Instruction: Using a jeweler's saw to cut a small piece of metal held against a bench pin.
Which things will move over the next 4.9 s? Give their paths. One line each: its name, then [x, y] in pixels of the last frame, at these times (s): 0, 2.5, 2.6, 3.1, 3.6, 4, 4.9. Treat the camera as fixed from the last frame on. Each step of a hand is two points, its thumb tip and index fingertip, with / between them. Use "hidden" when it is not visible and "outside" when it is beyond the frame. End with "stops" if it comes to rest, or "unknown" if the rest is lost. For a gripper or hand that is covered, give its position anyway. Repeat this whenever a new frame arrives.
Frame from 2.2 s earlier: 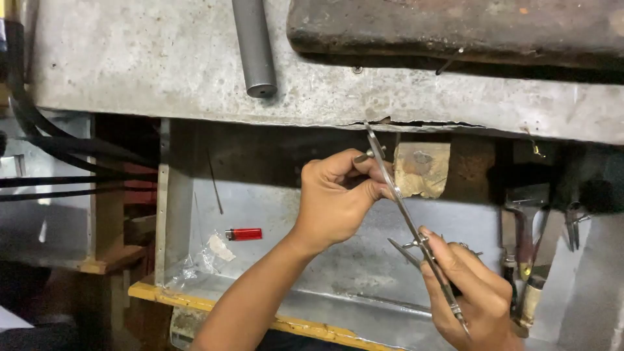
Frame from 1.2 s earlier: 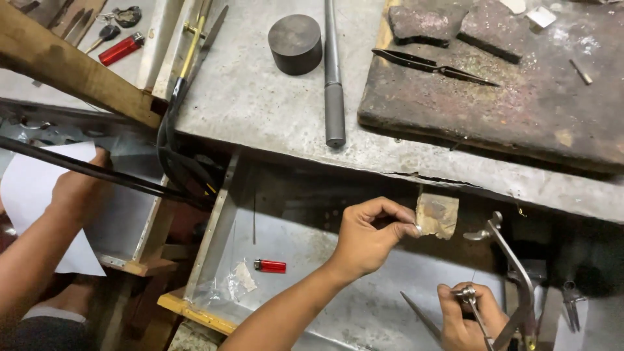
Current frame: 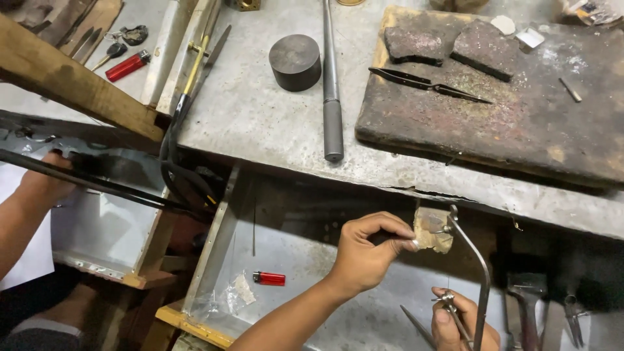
jeweler's saw: [482, 278] [553, 261] [553, 260] [555, 257] [566, 275] [559, 276] [533, 274]
small silver ring: [414, 244] [418, 245] [418, 244] [418, 243] [391, 231] stops
left hand: [418, 241]/[412, 238] [424, 243]/[413, 241] [423, 243]/[413, 241] [422, 243]/[413, 240] [393, 231]/[387, 227] [387, 228]/[383, 225] [387, 227]/[384, 221]
right hand: [440, 307]/[436, 292] [452, 290]/[449, 285] [453, 287]/[450, 286] [459, 285]/[452, 284] [463, 290]/[456, 288] [460, 289]/[452, 287] [455, 286]/[449, 289]

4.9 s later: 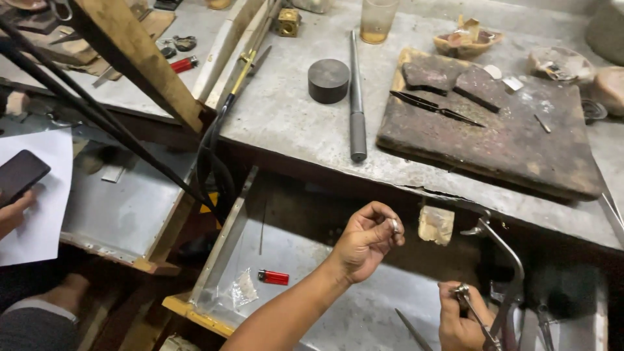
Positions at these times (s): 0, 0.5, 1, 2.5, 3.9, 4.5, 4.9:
jeweler's saw: [513, 275] [498, 282] [488, 288] [481, 293] [475, 295] stops
small silver ring: [395, 225] [395, 228] [400, 236] [402, 236] [408, 242] stops
left hand: [394, 224]/[391, 219] [395, 227]/[394, 223] [400, 235]/[400, 229] [401, 236]/[403, 229] [402, 244]/[403, 237] stops
right hand: [447, 286]/[441, 290] [442, 289]/[439, 293] [441, 290]/[434, 297] [437, 291]/[433, 294] stops

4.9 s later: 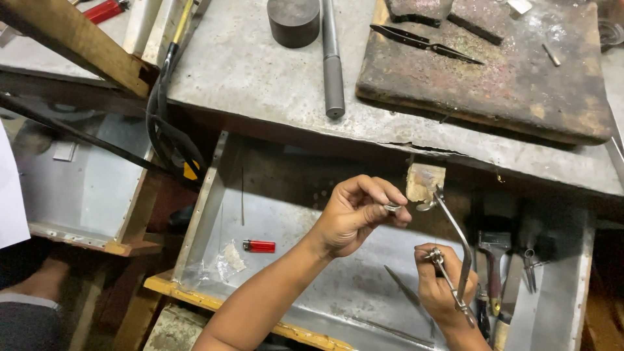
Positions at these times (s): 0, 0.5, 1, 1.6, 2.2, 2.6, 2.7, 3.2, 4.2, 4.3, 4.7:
jeweler's saw: [464, 253] [462, 253] [462, 255] [463, 257] [467, 259] [435, 240] [430, 237] [409, 234] [409, 225] stops
small silver ring: [392, 207] [396, 210] [390, 211] [390, 208] [401, 204] [406, 207] [406, 206] [401, 202] stops
left hand: [386, 209]/[384, 203] [394, 216]/[388, 204] [392, 215]/[387, 203] [391, 210]/[385, 201] [398, 208]/[397, 200] [403, 209]/[402, 201] [403, 208]/[401, 200] [401, 204]/[397, 197] [402, 201]/[394, 194] stops
right hand: [423, 251]/[419, 253] [423, 252]/[419, 254] [422, 253]/[418, 254] [423, 252]/[419, 253] [426, 264]/[423, 250] [424, 266]/[422, 247] [422, 266]/[422, 245] [416, 263]/[416, 242] [416, 254]/[414, 235] stops

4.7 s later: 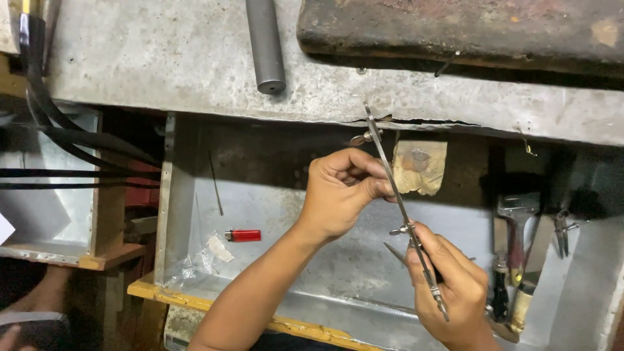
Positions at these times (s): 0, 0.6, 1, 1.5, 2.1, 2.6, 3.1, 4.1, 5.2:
jeweler's saw: [404, 214] [406, 212] [408, 214] [410, 221] [412, 228] [401, 211] [404, 209] [411, 228] [406, 211]
right hand: [413, 253]/[418, 226] [415, 250]/[417, 226] [415, 250]/[416, 226] [417, 251]/[418, 228] [421, 259]/[426, 236] [416, 249]/[419, 222] [415, 247]/[419, 219] [422, 261]/[426, 236] [420, 252]/[423, 225]

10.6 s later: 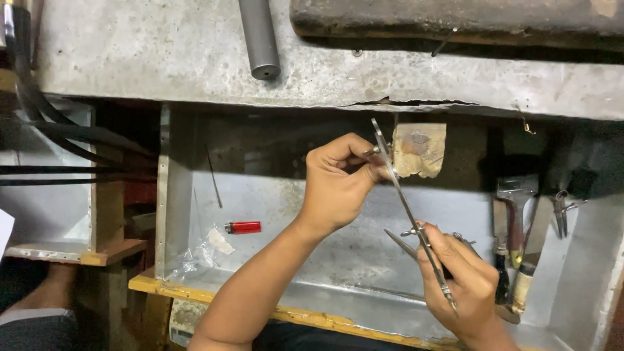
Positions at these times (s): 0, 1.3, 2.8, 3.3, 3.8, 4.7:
jeweler's saw: [410, 216] [399, 191] [400, 207] [403, 196] [404, 201] [409, 210]
right hand: [424, 251]/[427, 226] [415, 234]/[418, 203] [421, 246]/[421, 219] [419, 237]/[421, 209] [420, 237]/[421, 210] [422, 243]/[423, 217]

